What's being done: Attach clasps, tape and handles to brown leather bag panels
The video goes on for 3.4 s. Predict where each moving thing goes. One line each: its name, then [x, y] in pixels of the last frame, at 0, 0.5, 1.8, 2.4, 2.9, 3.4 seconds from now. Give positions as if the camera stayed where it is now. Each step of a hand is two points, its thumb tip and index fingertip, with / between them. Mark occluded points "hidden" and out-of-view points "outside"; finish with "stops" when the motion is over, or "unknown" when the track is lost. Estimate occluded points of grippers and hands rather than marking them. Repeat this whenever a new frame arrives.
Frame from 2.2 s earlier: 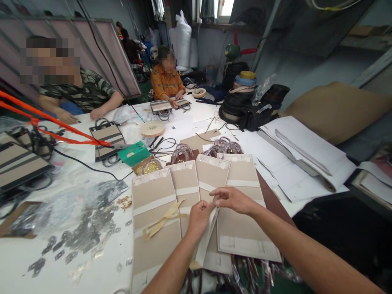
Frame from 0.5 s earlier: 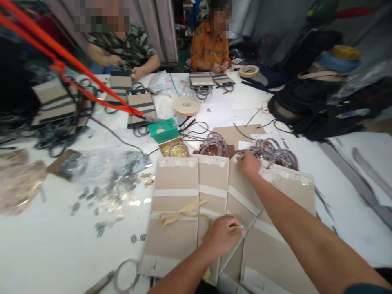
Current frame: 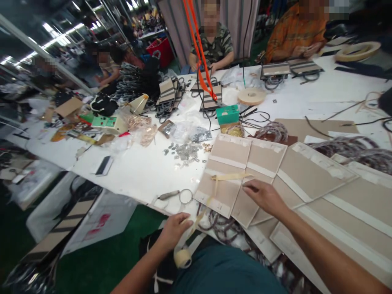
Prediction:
thin white tape roll: [186, 196] [186, 196] [198, 190] [209, 155] [249, 163] [249, 156]
stack of beige bag panels: [288, 188] [288, 188] [288, 188] [253, 187] [260, 192] [266, 191]
wide tape roll with yellowish backing strip: [183, 257] [160, 293] hidden hidden hidden hidden
left hand: [194, 222]/[194, 223] [176, 241]/[176, 240] [194, 185]/[198, 179] [210, 149]/[211, 150] [252, 155]/[254, 154] [261, 152]/[260, 153]
right hand: [246, 188]/[244, 188] [211, 236]/[209, 237] [215, 191]/[217, 185] [253, 157]/[257, 157] [311, 181]/[308, 180] unknown

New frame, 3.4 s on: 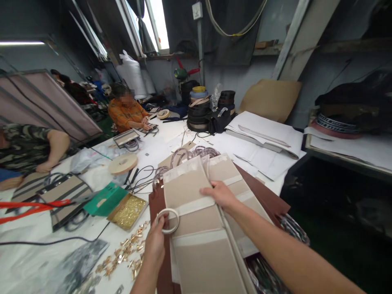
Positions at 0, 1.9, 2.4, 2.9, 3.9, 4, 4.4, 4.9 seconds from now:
thin white tape roll: [168, 220] outside outside outside outside outside outside outside
left hand: [166, 214]/[169, 212] outside outside outside outside outside outside outside

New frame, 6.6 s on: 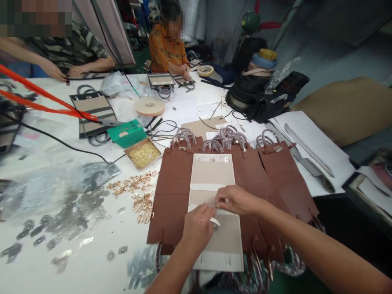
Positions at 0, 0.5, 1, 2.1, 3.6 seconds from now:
left hand: [205, 217]/[212, 219] [213, 207]/[216, 210] [212, 211]/[217, 203] [207, 215]/[214, 214] [213, 219]/[217, 212]
right hand: [217, 207]/[219, 210] [228, 156]/[228, 159] [227, 156]/[227, 152] [217, 201]/[220, 203] [215, 210]/[214, 212]

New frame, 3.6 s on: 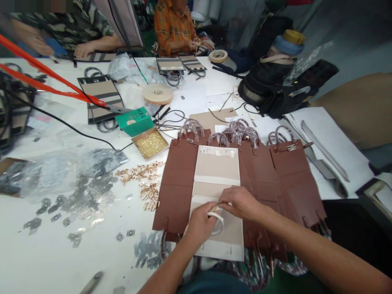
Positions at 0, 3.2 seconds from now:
thin white tape roll: [215, 222] outside
left hand: [218, 213]/[223, 207] outside
right hand: [221, 205]/[220, 207] outside

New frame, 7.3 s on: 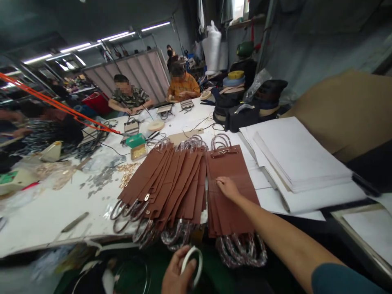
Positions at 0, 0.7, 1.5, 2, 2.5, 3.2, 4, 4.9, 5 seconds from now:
thin white tape roll: hidden [243, 201] [249, 182] [234, 184] [234, 179] [236, 172] [217, 156] [213, 156] [212, 156]
right hand: [219, 183]/[216, 181] [257, 189]/[250, 190] [255, 174]/[256, 177] [241, 177]/[239, 179] [241, 174]/[242, 178] [243, 168]/[243, 170] [219, 145]/[218, 147] [215, 145]/[216, 147] [215, 145]/[216, 147]

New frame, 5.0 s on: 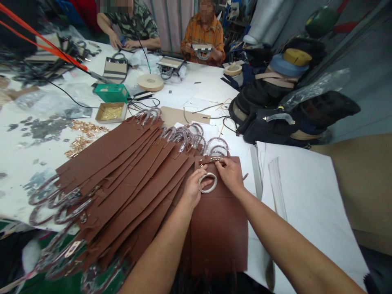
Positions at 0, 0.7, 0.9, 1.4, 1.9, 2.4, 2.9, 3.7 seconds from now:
thin white tape roll: [208, 183] [221, 216] [228, 209] [226, 204] [222, 198] [211, 199] [203, 197] [206, 191]
brown leather bag panel with clasp: [219, 212] [247, 223] stops
left hand: [206, 173]/[208, 175] [220, 202]/[219, 204] [231, 207]/[232, 203] [233, 209]/[229, 190] [225, 192]/[222, 195] [208, 184]/[206, 189] [199, 184]/[201, 187] [207, 177]/[204, 180]
right hand: [218, 162]/[218, 164] [276, 178]/[278, 176] [273, 188]/[276, 181] [233, 202]/[231, 205] [228, 191]/[226, 195] [226, 169]/[225, 173] [222, 166]/[221, 169] [226, 167]/[225, 168]

